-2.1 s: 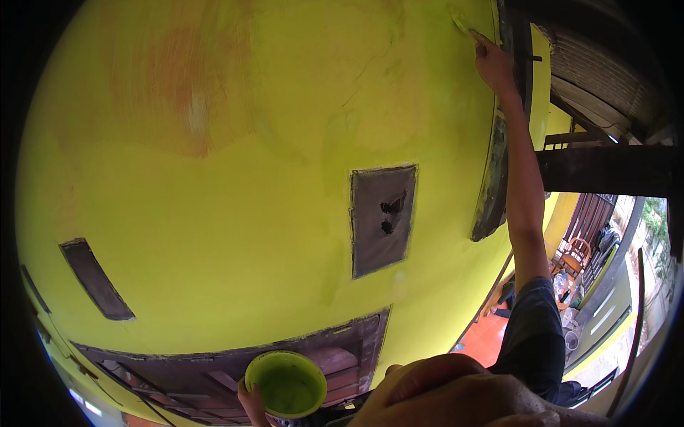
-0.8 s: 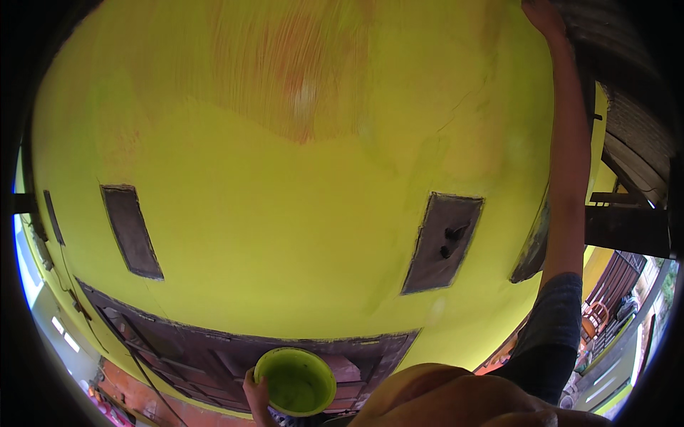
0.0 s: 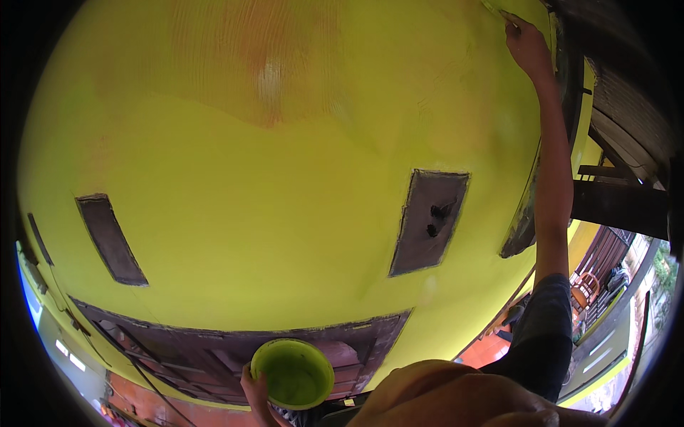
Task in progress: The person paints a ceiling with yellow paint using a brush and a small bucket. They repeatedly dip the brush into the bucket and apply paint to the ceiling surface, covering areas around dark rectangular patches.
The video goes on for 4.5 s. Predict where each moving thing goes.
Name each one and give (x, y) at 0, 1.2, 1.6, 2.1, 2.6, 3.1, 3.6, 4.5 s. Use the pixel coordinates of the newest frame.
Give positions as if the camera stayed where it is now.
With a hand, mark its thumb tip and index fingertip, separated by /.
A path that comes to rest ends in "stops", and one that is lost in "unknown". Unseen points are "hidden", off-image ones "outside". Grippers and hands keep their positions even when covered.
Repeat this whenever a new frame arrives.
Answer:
small lime-green paint bucket: (292, 374) (303, 377) (306, 378) (309, 377) (308, 378) (314, 376) stops
flat paintbrush with red-tipped handle: (500, 14) (310, 382) (313, 379) (317, 374) (371, 347) (547, 90) (529, 6) (506, 47)
left hand: (260, 372)/(253, 362) (266, 366)/(266, 364) (271, 366)/(271, 364) (274, 364)/(275, 363) (268, 366)/(271, 363) (276, 362)/(274, 360) (280, 357)/(278, 354) (281, 359)/(281, 356)
right hand: (510, 22)/(505, 12) (316, 381)/(311, 380) (303, 383)/(301, 380) (334, 367)/(325, 372) (392, 342)/(370, 348) (560, 110)/(558, 97) (535, 15)/(532, 6) (521, 43)/(517, 35)

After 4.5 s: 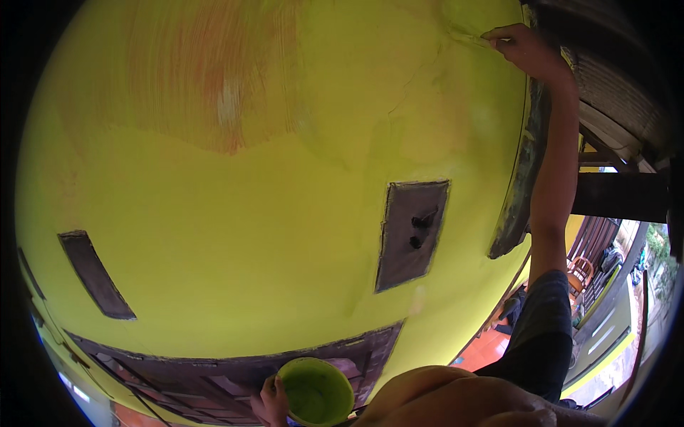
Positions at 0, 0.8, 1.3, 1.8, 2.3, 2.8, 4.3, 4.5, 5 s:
flat paintbrush with red-tipped handle: (479, 41) (470, 0) (483, 24) (473, 34) (478, 102) (475, 105) hidden hidden hidden
right hand: (494, 36)/(489, 27) (478, 2)/outside (496, 29)/(487, 19) (491, 44)/(483, 34) (494, 110)/(489, 97) (502, 103)/(493, 98) (323, 396)/(322, 395) (310, 397)/(311, 397) (303, 411)/(302, 409)

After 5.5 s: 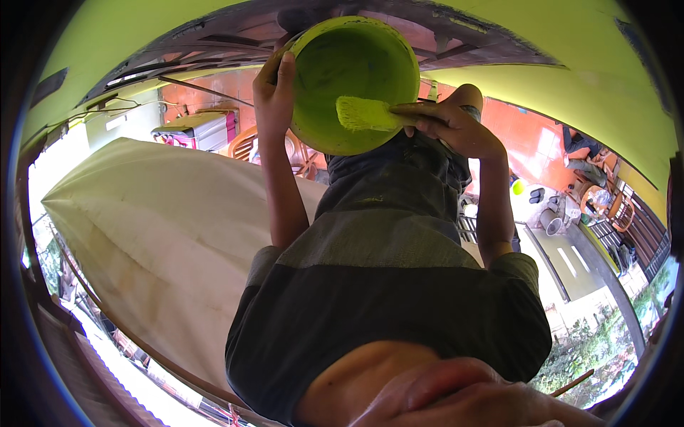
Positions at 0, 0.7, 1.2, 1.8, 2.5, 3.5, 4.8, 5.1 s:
small lime-green paint bucket: (351, 85) (364, 85) (366, 93) (356, 81) (364, 84) stops
flat paintbrush with red-tipped handle: (379, 115) (413, 105) (405, 103) (395, 99) (375, 90) (364, 58) (391, 89) (421, 70)
left hand: (289, 53)/(297, 48) (315, 51)/(319, 43) (321, 61)/(324, 52) (297, 52)/(303, 47) (314, 50)/(319, 42) (313, 50)/(316, 43) (301, 69)/(303, 61) (306, 63)/(306, 57)
right hand: (416, 124)/(393, 110) (440, 115)/(427, 104) (346, 92)/(348, 86) (435, 107)/(409, 104) (386, 104)/(386, 94) (359, 76)/(361, 57) (413, 107)/(409, 87) (442, 85)/(438, 69)

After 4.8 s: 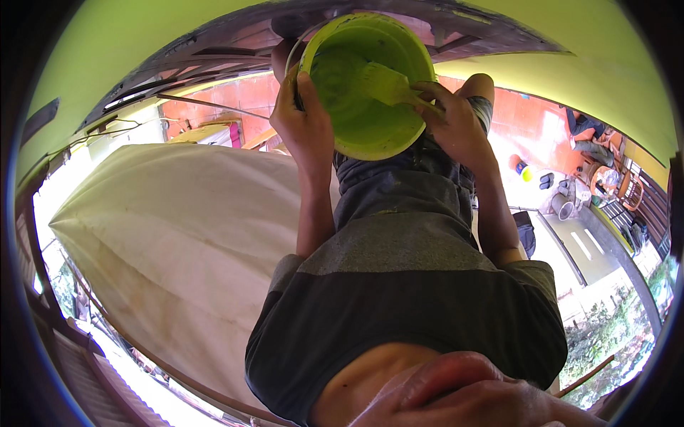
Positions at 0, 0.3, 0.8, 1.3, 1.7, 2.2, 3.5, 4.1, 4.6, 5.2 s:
small lime-green paint bucket: (368, 86) (370, 86) (371, 84) (370, 82) (372, 82) (368, 81) (368, 82) (377, 83) (383, 86) (379, 89)
flat paintbrush with red-tipped handle: (398, 89) (426, 67) (421, 55) (419, 48) (416, 41) (418, 60) (426, 58) (440, 46) (442, 83) (442, 90)
left hand: (303, 77)/(304, 67) (306, 70)/(306, 63) (313, 67)/(313, 61) (313, 65)/(313, 59) (316, 62)/(314, 57) (309, 61)/(308, 55) (309, 63)/(307, 56) (322, 58)/(321, 59) (331, 57)/(329, 55) (323, 58)/(320, 53)
right hand: (421, 106)/(415, 85) (449, 81)/(443, 64) (444, 64)/(440, 49) (436, 52)/(430, 38) (431, 48)/(423, 32) (448, 78)/(436, 61) (470, 75)/(454, 57) (470, 58)/(455, 41) (469, 79)/(454, 69) (472, 87)/(454, 75)

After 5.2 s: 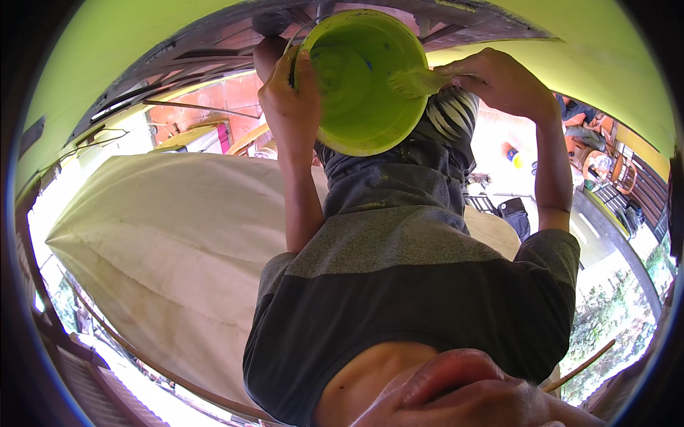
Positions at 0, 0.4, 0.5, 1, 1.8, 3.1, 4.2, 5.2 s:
small lime-green paint bucket: (361, 83) (347, 91) (342, 91) (340, 86) (316, 76) (323, 58) (313, 66) (314, 61)
flat paintbrush with red-tipped handle: (426, 81) (429, 37) (430, 38) (435, 56) (450, 93) hidden hidden hidden
left hand: (303, 54)/(299, 50) (278, 59)/(279, 53) (271, 60)/(274, 55) (265, 57)/(273, 58) (237, 62)/(245, 62) (259, 46)/(260, 41) (246, 59)/(252, 61) (243, 54)/(250, 57)
right hand: (457, 77)/(439, 65) (472, 39)/(455, 23) (468, 42)/(451, 26) (470, 64)/(457, 53) (487, 109)/(447, 98) unknown

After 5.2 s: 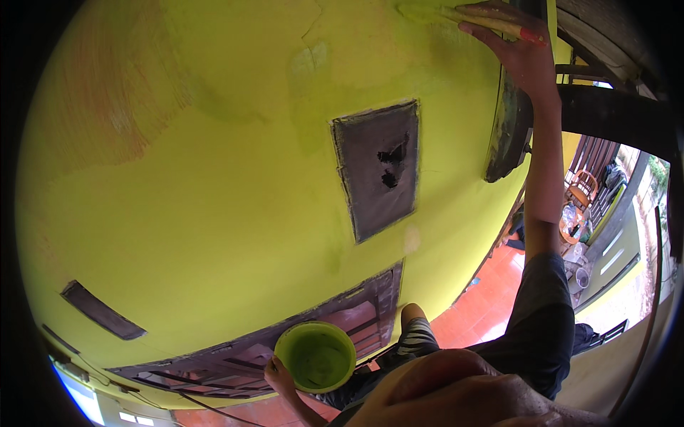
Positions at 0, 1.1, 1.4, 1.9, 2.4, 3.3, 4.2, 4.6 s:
flat paintbrush with red-tipped handle: (462, 17) (477, 52) (466, 82) (470, 11) (456, 60) (418, 61) (419, 67) (440, 39)
right hand: (464, 29)/(464, 11) (467, 61)/(467, 44) (464, 87)/(458, 69) (457, 16)/(467, 6) (451, 55)/(453, 51) (419, 69)/(413, 51) (425, 72)/(417, 51) (397, 58)/(385, 32)

